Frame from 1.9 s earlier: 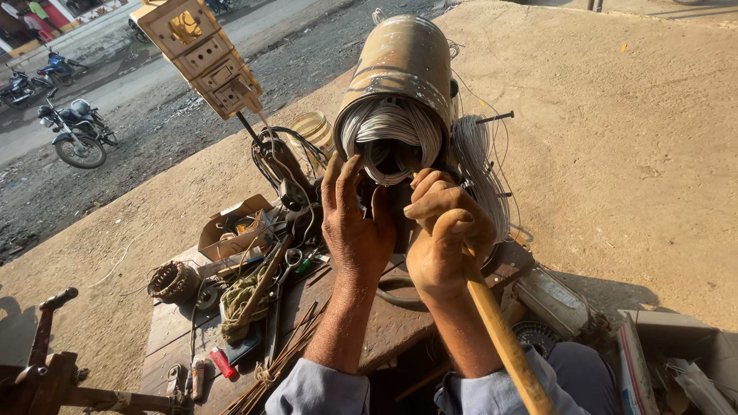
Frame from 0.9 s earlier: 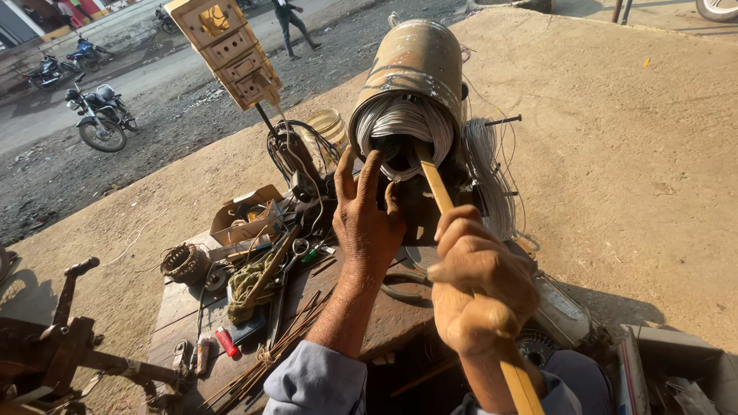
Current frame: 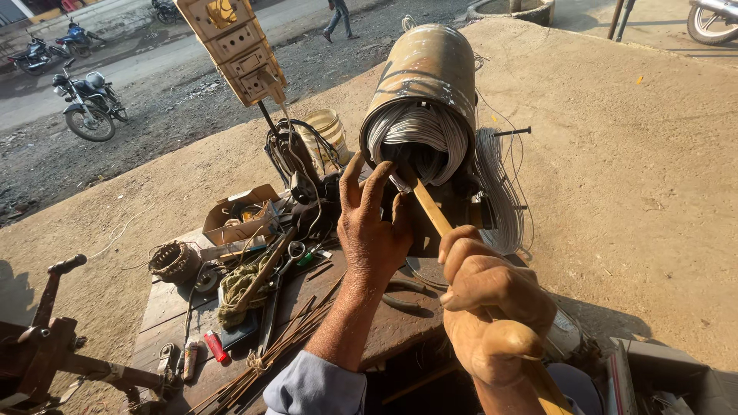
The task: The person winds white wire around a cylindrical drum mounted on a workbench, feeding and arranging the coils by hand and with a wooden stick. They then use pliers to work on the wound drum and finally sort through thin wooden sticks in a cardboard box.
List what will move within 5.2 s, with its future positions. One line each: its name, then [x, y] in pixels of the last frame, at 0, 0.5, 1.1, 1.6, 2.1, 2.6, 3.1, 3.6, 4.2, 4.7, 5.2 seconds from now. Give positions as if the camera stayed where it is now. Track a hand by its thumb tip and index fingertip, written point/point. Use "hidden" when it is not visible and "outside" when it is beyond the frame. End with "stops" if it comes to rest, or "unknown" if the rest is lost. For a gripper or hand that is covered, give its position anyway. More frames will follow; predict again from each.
flat wooden stick: [490, 294] [496, 271] [453, 295] [499, 302] [467, 294] [478, 283] [493, 279] [471, 289] [500, 293] [453, 256] [474, 297]
left hand: [401, 196]/[388, 159] [406, 193]/[394, 161] [382, 194]/[351, 147] [404, 145]/[366, 110] [397, 148]/[364, 109] [398, 148]/[367, 116] [393, 150]/[363, 117] [391, 154]/[363, 120] [387, 149]/[363, 119] [395, 139]/[365, 118] [380, 140]/[358, 106]
right hand: [549, 350]/[460, 311] [457, 192]/[434, 201] [472, 325]/[426, 293] [476, 230]/[441, 222] [457, 271]/[429, 258] [505, 321]/[443, 276] [464, 206]/[440, 210] [479, 277]/[431, 257] [520, 286]/[455, 260] [444, 155]/[422, 172] [484, 304]/[435, 270]

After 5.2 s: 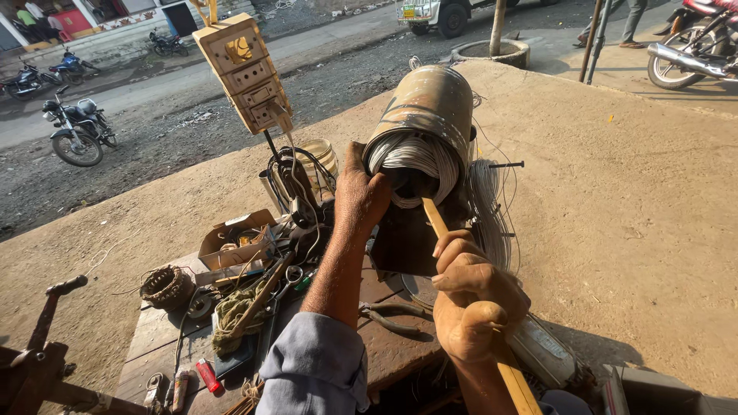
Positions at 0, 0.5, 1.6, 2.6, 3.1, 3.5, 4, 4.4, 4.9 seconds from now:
flat wooden stick: [484, 311] [489, 305] [445, 269] [473, 279] [483, 308] [490, 283] [454, 244] [460, 261] [445, 335]
left hand: [384, 167]/[363, 136] [384, 175]/[370, 157] [392, 171]/[374, 150] [420, 190]/[407, 114] [433, 216]/[410, 111] [432, 200]/[421, 112] [437, 212]/[382, 137] [427, 217]/[386, 151] [429, 212]/[376, 150]
right hand: [496, 316]/[444, 287] [504, 305]/[445, 281] [429, 179]/[408, 192] [457, 183]/[438, 193] [571, 337]/[512, 279] [488, 255]/[473, 227] [479, 235]/[464, 215] [411, 192]/[426, 198] [505, 315]/[469, 289]

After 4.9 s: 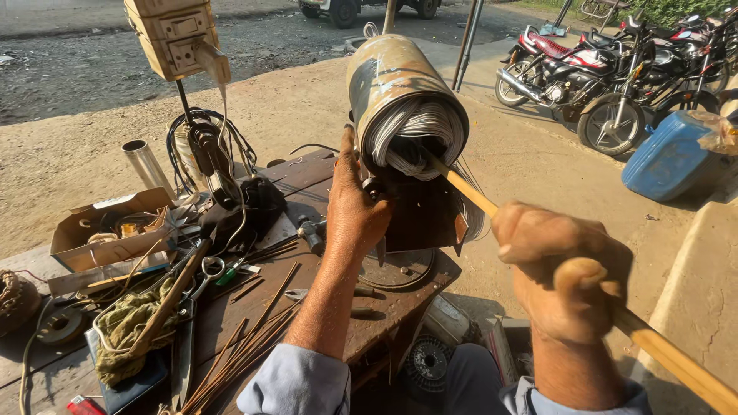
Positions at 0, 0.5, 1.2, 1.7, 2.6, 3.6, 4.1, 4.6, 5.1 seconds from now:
flat wooden stick: [582, 288] [552, 348] [243, 294] stops
cylindrical motor drum with white wire windings: [406, 106] [406, 115] [406, 115] [407, 103] [413, 101] [408, 104] [415, 108] [426, 111] [408, 145]
left hand: [395, 188]/[344, 119] [381, 336]/[381, 302] [330, 355]/[337, 340] [376, 178]/[383, 153] [399, 200]/[384, 178] [349, 185]/[299, 142] [394, 139]/[330, 92] [388, 135]/[359, 117] [416, 121]/[373, 110]
right hand: [605, 265]/[511, 252] [522, 337]/[461, 318] [352, 322]/[355, 307] [399, 190]/[409, 168] [409, 185]/[408, 165] [400, 188]/[409, 185] [429, 175]/[429, 178] [429, 147]/[427, 159] unknown

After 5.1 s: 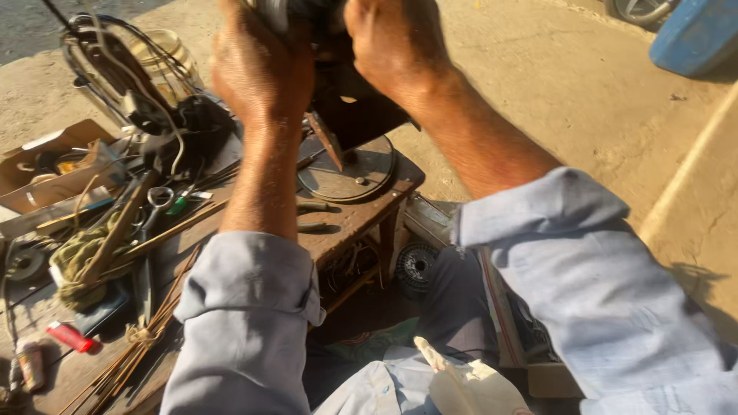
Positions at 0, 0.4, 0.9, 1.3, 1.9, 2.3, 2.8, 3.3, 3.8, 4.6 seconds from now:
cylindrical motor drum with white wire windings: [294, 12] [310, 16] [314, 15] [311, 12] outside outside outside outside stops
left hand: outside outside outside outside [309, 24]/outside [324, 54]/outside [269, 55]/outside [263, 113]/[196, 38] [137, 21]/[127, 26] [332, 63]/[332, 0]

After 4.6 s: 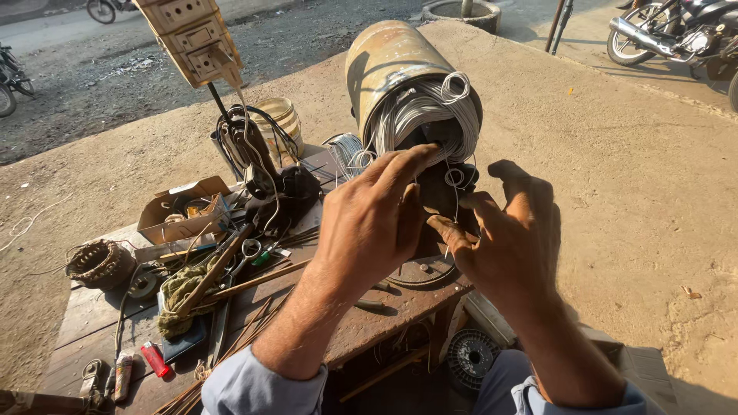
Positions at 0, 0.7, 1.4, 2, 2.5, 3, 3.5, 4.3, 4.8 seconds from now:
loose white wire end: [455, 207] [412, 252] [436, 191] [453, 194] [436, 188] [412, 156] [482, 256] [491, 233] [435, 184]
left hand: [416, 195]/[425, 153] [445, 184]/[442, 132] [447, 227]/[455, 199] [439, 204]/[420, 144] [430, 176]/[416, 145] [413, 195]/[398, 152] [427, 250]/[395, 169] [446, 250]/[443, 219] [418, 212]/[404, 197]
right hand: [454, 230]/[475, 214] [443, 173]/[439, 147] [433, 180]/[445, 171] [469, 211]/[478, 210] [457, 199]/[454, 182] [417, 195]/[415, 184] [525, 278]/[519, 270] [519, 213]/[565, 173] [476, 171]/[484, 173]

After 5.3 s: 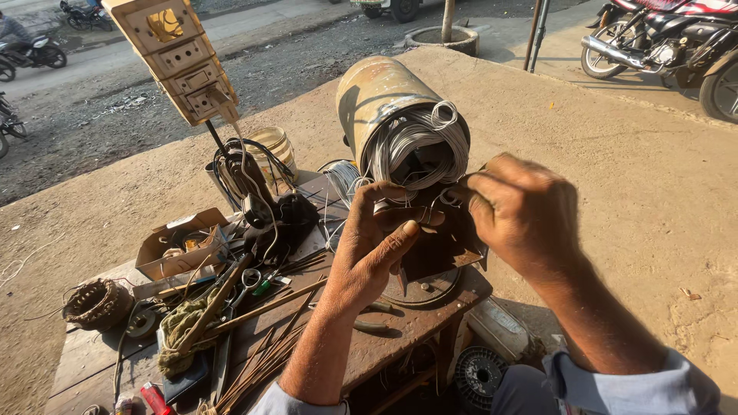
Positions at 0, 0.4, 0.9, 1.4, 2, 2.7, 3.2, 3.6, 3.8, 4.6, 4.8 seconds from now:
loose white wire end: [429, 210] [431, 213] [423, 219] [430, 224] [447, 215] stops
left hand: [410, 224]/[401, 193] [407, 228]/[394, 185] [409, 236]/[387, 181] [422, 233]/[405, 189] [410, 232]/[402, 212] [399, 249]/[421, 204] [469, 288]/[449, 232] [476, 273]/[430, 190] [468, 268]/[436, 184] [477, 290]/[437, 213] [442, 304]/[420, 225]
right hand: [461, 194]/[463, 194] [462, 213]/[459, 203] [443, 245]/[440, 232] [442, 234]/[430, 211] [456, 207]/[456, 186] [460, 220]/[473, 225] [495, 226]/[500, 226] [483, 187]/[498, 198] [487, 184]/[497, 192] [461, 190]/[472, 204] [453, 215]/[456, 202]

